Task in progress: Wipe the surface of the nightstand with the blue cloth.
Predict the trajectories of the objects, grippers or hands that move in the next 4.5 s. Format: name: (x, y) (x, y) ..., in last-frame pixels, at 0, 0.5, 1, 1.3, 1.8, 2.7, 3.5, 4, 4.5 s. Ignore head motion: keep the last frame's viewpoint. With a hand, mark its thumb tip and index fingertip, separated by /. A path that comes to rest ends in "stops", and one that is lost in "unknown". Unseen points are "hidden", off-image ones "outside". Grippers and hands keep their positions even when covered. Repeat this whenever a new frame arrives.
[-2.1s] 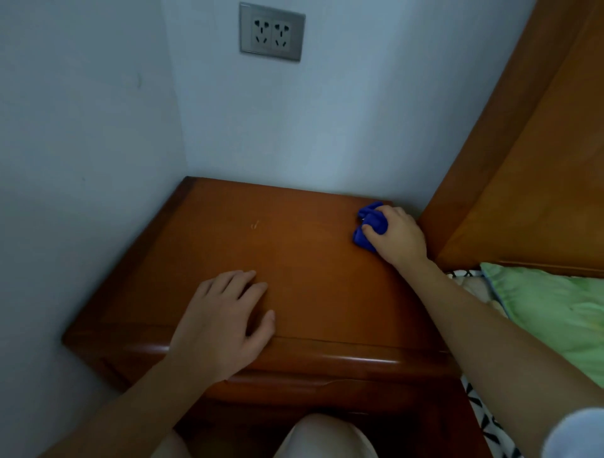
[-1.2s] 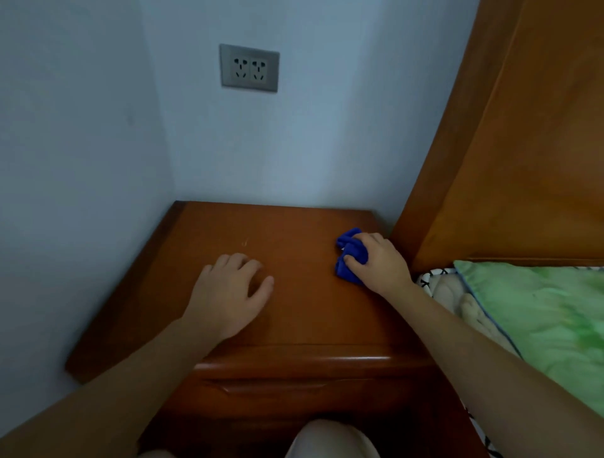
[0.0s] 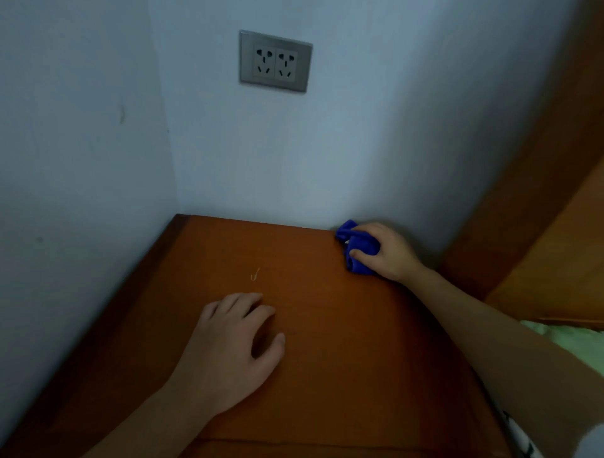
blue cloth: (359, 247) (319, 259) (300, 235) (281, 259) (265, 237) (306, 275) (294, 258) (287, 249) (312, 265)
left hand: (284, 333)/(281, 305) (284, 333)/(282, 303) (284, 331)/(282, 303) (283, 333)/(279, 305) (284, 332)/(278, 306) (283, 332)/(279, 306) (282, 331)/(279, 305) (283, 335)/(279, 312) (201, 330)/(199, 307)
right hand: (351, 253)/(351, 233) (314, 270)/(309, 246) (292, 235)/(295, 216) (276, 269)/(270, 244) (260, 242)/(258, 224) (298, 292)/(292, 264) (285, 273)/(281, 249) (274, 260)/(281, 232) (297, 274)/(312, 248)

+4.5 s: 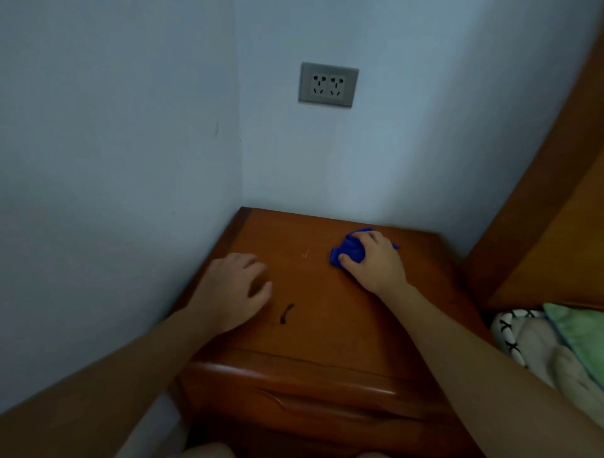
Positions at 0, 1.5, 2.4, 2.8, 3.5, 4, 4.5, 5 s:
blue cloth: (352, 247) (241, 211) (403, 230) (421, 246) (415, 264) (280, 233) (227, 232) (222, 252)
left hand: (270, 284)/(265, 272) (249, 280)/(247, 268) (251, 281)/(246, 270) (252, 282)/(245, 273) (252, 283)/(244, 271) (249, 282)/(242, 269) (250, 282)/(244, 272) (218, 344)/(213, 324)
right hand: (339, 254)/(352, 234) (236, 218)/(242, 206) (396, 234)/(406, 230) (413, 255)/(419, 247) (406, 271)/(419, 255) (272, 241)/(280, 225) (223, 241)/(225, 226) (213, 265)/(219, 245)

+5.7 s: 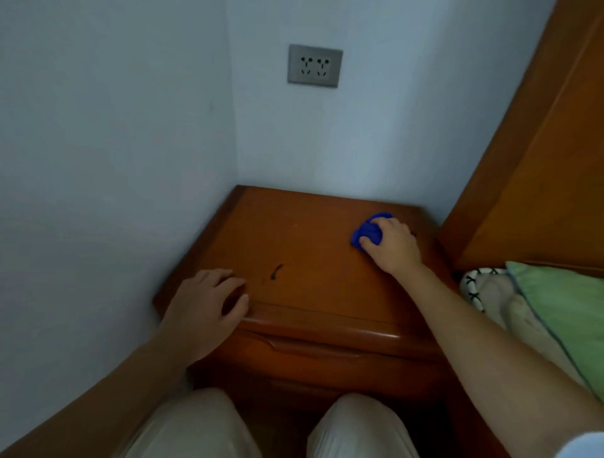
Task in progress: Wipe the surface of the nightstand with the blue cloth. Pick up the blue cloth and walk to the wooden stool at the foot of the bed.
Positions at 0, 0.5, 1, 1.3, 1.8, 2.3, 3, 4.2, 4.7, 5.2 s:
blue cloth: (370, 231) (410, 253) (412, 282) (326, 257) (194, 240) (194, 268) (383, 286) (398, 237) (388, 260) (379, 295)
left hand: (245, 297)/(240, 286) (246, 301)/(240, 287) (241, 308)/(234, 289) (215, 324)/(213, 302) (195, 334)/(196, 306) (176, 329)/(174, 303) (270, 308)/(267, 290) (307, 292)/(303, 272) (305, 291)/(302, 273) (324, 280)/(309, 281)
right hand: (362, 240)/(372, 228) (402, 263)/(411, 245) (401, 293)/(412, 272) (316, 267)/(326, 248) (185, 248)/(195, 229) (183, 284)/(189, 256) (375, 298)/(385, 273) (392, 240)/(413, 223) (382, 283)/(398, 245) (382, 319)/(389, 290)

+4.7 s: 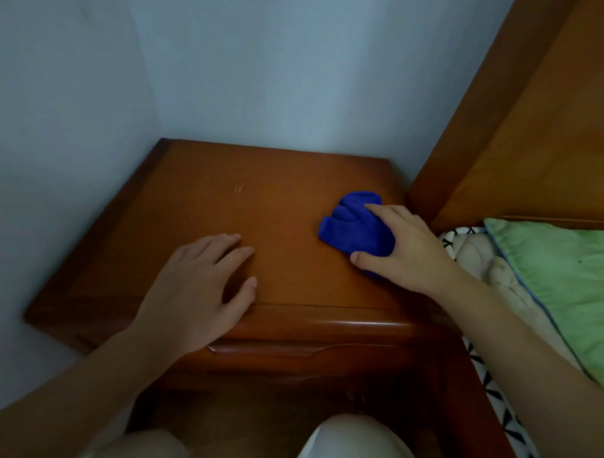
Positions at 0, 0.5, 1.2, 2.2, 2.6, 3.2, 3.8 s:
blue cloth: (357, 227) (347, 281) hidden hidden hidden hidden hidden
left hand: (252, 278)/(250, 251) (270, 272)/(255, 266) unknown
right hand: (351, 256)/(369, 206) (352, 314)/(360, 271) unknown

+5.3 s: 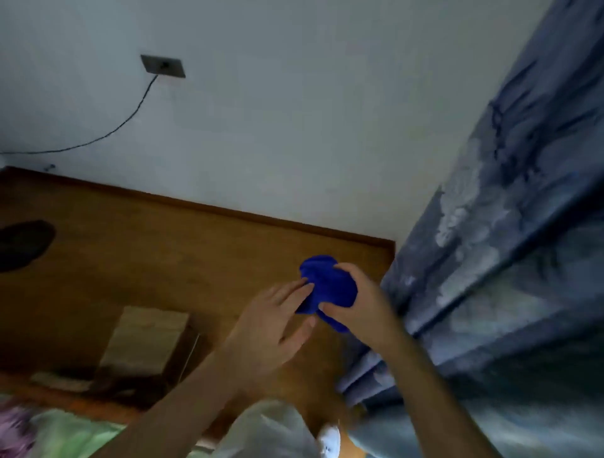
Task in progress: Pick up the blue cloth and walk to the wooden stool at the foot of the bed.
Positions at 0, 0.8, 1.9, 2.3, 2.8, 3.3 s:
blue cloth: (327, 287) (235, 156) (32, 284) (40, 314) (100, 351) (116, 355)
left hand: (314, 316)/(313, 287) (228, 166)/(226, 158) (41, 276)/(27, 292) (31, 305)/(34, 321) (105, 340)/(104, 357) (133, 340)/(131, 354)
right hand: (320, 306)/(332, 271) (230, 166)/(234, 147) (40, 282)/(13, 289) (48, 312)/(27, 319) (111, 346)/(96, 351) (131, 344)/(112, 354)

